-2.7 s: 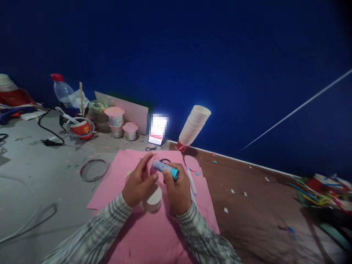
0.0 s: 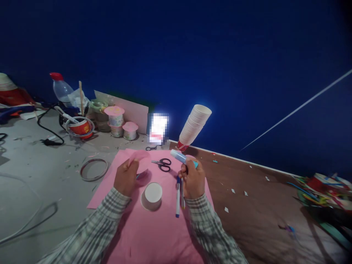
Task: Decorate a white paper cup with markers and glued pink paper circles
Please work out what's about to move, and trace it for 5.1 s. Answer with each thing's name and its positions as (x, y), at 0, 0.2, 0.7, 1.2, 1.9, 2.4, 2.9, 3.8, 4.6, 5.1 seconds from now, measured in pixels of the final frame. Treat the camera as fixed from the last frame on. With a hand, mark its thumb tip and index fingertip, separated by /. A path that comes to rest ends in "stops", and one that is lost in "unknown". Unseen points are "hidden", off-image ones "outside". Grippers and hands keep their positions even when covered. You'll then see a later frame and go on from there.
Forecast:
blue glue stick: (184, 159) (177, 161) (166, 170) (158, 173) (155, 174) (155, 173) (156, 172) (157, 175) (162, 172) (161, 169)
pink paper circle: (140, 161) (144, 163) (147, 166) (150, 163) (148, 164) (147, 165) (149, 165) (149, 165) (150, 169) (146, 165)
left hand: (140, 159)/(145, 158) (145, 162)/(147, 154) (149, 165)/(151, 154) (152, 167)/(152, 155) unknown
right hand: (187, 160)/(184, 161) (181, 162)/(179, 159) (163, 176)/(165, 165) (156, 176)/(156, 168) (151, 177)/(154, 169) (153, 178)/(154, 168) (155, 178)/(154, 169) (154, 180)/(155, 171) (161, 174)/(163, 167) (161, 174)/(163, 163)

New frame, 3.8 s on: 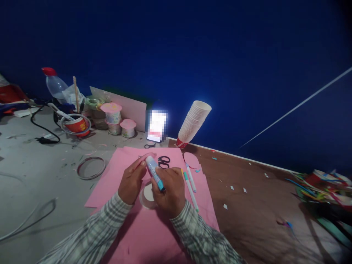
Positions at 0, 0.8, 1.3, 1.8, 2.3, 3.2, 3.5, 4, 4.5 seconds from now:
blue glue stick: (155, 174) (161, 170) (159, 167) (167, 163) (153, 171) (163, 169) (163, 166) (159, 168) (156, 170)
left hand: (148, 162)/(150, 153) (148, 163)/(153, 154) (141, 156)/(149, 153) (142, 158)/(145, 151) (141, 157)/(151, 153) (151, 167)/(153, 153) (159, 171)/(148, 148) (158, 169)/(150, 148) (147, 160)/(146, 153)
right hand: (152, 178)/(153, 169) (160, 173)/(162, 165) (159, 172)/(161, 161) (170, 167)/(169, 160) (152, 179)/(150, 169) (161, 169)/(162, 164) (166, 161)/(163, 166) (157, 171)/(160, 159) (151, 176)/(155, 161)

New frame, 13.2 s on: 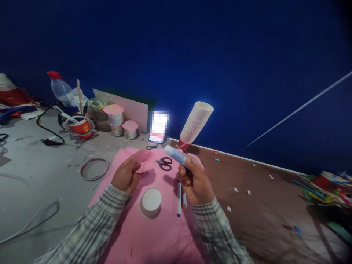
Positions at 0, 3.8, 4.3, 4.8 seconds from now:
blue glue stick: (178, 156) (155, 171) (159, 168) (159, 170)
pink paper circle: (143, 161) (148, 167) (147, 166) (149, 164)
left hand: (141, 162)/(142, 149) (140, 160)/(153, 153) (154, 170)/(151, 155) (148, 161)/(153, 155)
right hand: (187, 158)/(182, 156) (157, 175)/(154, 164) (160, 168)/(160, 166) (164, 165)/(162, 174)

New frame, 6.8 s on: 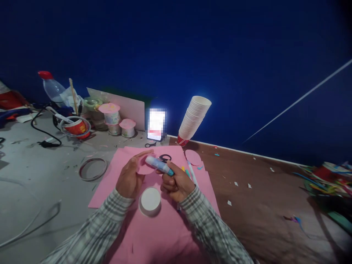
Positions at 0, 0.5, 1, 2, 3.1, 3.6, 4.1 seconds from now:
blue glue stick: (160, 166) (163, 156) (157, 159) (155, 165) (163, 166) (158, 161) (157, 160)
pink paper circle: (144, 164) (139, 156) (147, 161) (147, 165) (143, 166) (139, 159) hidden
left hand: (137, 156)/(147, 151) (124, 150)/(134, 145) (139, 155)/(147, 148) (150, 166)/(151, 158) (141, 157)/(146, 152) (131, 152)/(139, 152) unknown
right hand: (168, 159)/(159, 172) (171, 161)/(166, 160) (165, 161)/(161, 164) (161, 167)/(156, 164) (163, 171)/(160, 158) (169, 160)/(160, 162) (166, 159)/(160, 163)

